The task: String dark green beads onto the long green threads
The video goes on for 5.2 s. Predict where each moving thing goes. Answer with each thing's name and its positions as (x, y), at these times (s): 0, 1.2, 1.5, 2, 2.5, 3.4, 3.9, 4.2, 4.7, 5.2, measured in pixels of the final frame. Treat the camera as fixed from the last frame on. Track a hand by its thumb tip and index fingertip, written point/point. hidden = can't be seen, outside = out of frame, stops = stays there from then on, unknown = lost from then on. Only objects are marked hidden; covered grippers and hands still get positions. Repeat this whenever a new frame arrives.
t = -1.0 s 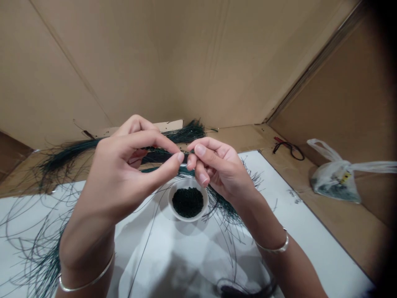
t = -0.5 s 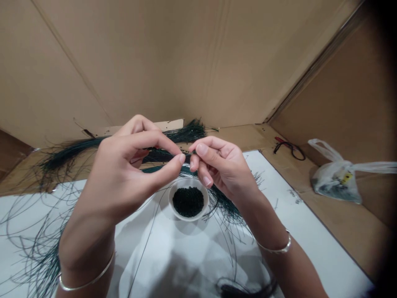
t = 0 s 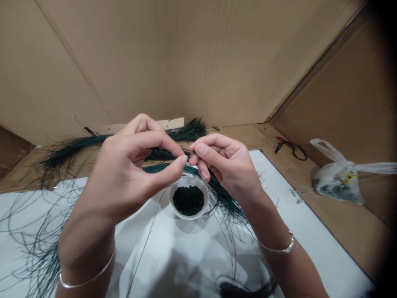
long green thread: (148, 237) (147, 236) (146, 236) (147, 233) (145, 234) (149, 233) (147, 230) (143, 230) (145, 228) (147, 226)
pinch of dark green beads: (190, 154) (190, 155) (190, 154) (192, 155) (191, 155) (208, 148) hidden hidden hidden hidden
right hand: (193, 144)/(193, 149) (195, 148)/(195, 150) (195, 150)/(192, 149) (194, 152)/(192, 150) (196, 155)/(193, 151) (209, 144)/(209, 140) unknown

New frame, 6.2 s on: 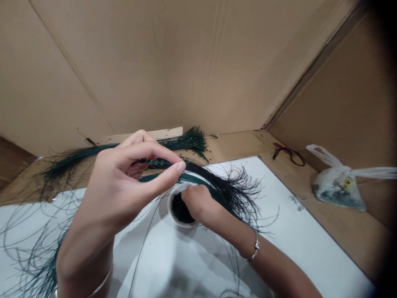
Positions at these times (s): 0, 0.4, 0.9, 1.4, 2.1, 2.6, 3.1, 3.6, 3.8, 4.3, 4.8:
pinch of dark green beads: hidden hidden (191, 161) (194, 151) (194, 153) (192, 153) (190, 156) (190, 158) (190, 158) (190, 160) (186, 160)
right hand: (191, 203)/(186, 202) (190, 198)/(193, 201) (189, 161)/(182, 163) (195, 148)/(184, 151) (195, 149)/(184, 150) (192, 149)/(183, 151) (190, 151)/(180, 154) (189, 154)/(178, 155) (189, 156)/(178, 156) (189, 157)/(179, 155) (185, 157)/(186, 162)

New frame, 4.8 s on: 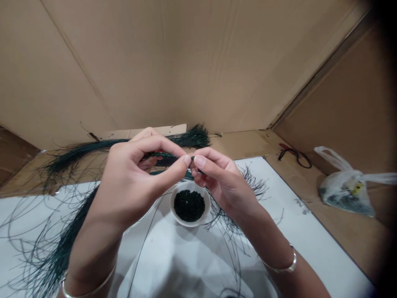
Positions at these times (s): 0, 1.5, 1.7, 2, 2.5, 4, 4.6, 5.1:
long green thread: (145, 240) (143, 250) (141, 255) (142, 256) (145, 248) (147, 243) stops

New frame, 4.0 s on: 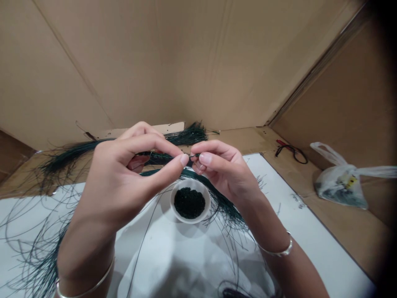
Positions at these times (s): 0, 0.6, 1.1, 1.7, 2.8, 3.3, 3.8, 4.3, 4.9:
long green thread: (144, 239) (144, 239) (144, 239) (144, 239) (144, 240) (145, 241) (143, 241) (138, 247) (136, 249)
pinch of dark green beads: (197, 156) (197, 155) (195, 155) (193, 157) (190, 159) (190, 157) hidden hidden hidden
left hand: (185, 157)/(184, 161) (186, 158)/(184, 160) (184, 156)/(184, 159) (185, 159)/(185, 162) (186, 159)/(186, 161) (188, 157)/(186, 158) (185, 158)/(179, 159) (192, 163)/(191, 165) (188, 159)/(186, 159)
right hand: (197, 157)/(196, 149) (197, 155)/(196, 149) (196, 156)/(194, 150) (193, 157)/(193, 151) (189, 159)/(189, 152) (188, 156)/(192, 159) (194, 155)/(196, 160) (189, 188)/(183, 188) (181, 171)/(179, 180)

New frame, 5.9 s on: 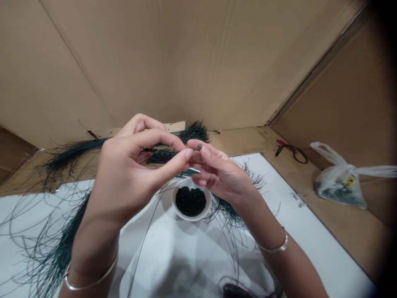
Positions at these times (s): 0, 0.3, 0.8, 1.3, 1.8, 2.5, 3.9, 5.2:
left hand: (187, 150)/(186, 152) (187, 151)/(186, 152) (189, 151)/(186, 152) (190, 150)/(186, 152) (189, 152)/(186, 151) (196, 152)/(188, 152) (192, 153)/(189, 153) (195, 159)/(198, 157)
right hand: (198, 147)/(187, 146) (196, 147)/(182, 144) (197, 146)/(184, 145) (195, 147)/(183, 145) (195, 148)/(183, 146) (198, 148)/(187, 151) (195, 149)/(193, 152) (190, 189)/(183, 188)

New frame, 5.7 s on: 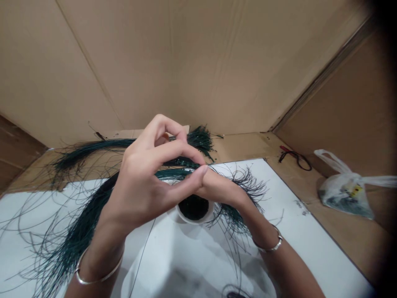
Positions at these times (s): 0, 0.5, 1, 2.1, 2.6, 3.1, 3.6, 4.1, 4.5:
pinch of dark green beads: hidden (210, 162) (209, 154) (211, 154) (208, 154) (206, 156) (202, 156) hidden hidden
left hand: (199, 164)/(204, 164) (199, 162)/(202, 162) (201, 160)/(202, 159) (200, 155)/(201, 159) (201, 156)/(201, 158) (201, 158)/(200, 159) (200, 158)/(200, 157) (203, 157)/(207, 152) (197, 157)/(201, 148)
right hand: (189, 185)/(185, 190) (197, 158)/(198, 166) (208, 151)/(207, 150) (212, 149)/(208, 151) (209, 149)/(205, 152) (206, 151)/(203, 156) (202, 151)/(205, 161) (205, 153)/(209, 161) (217, 149)/(219, 158)

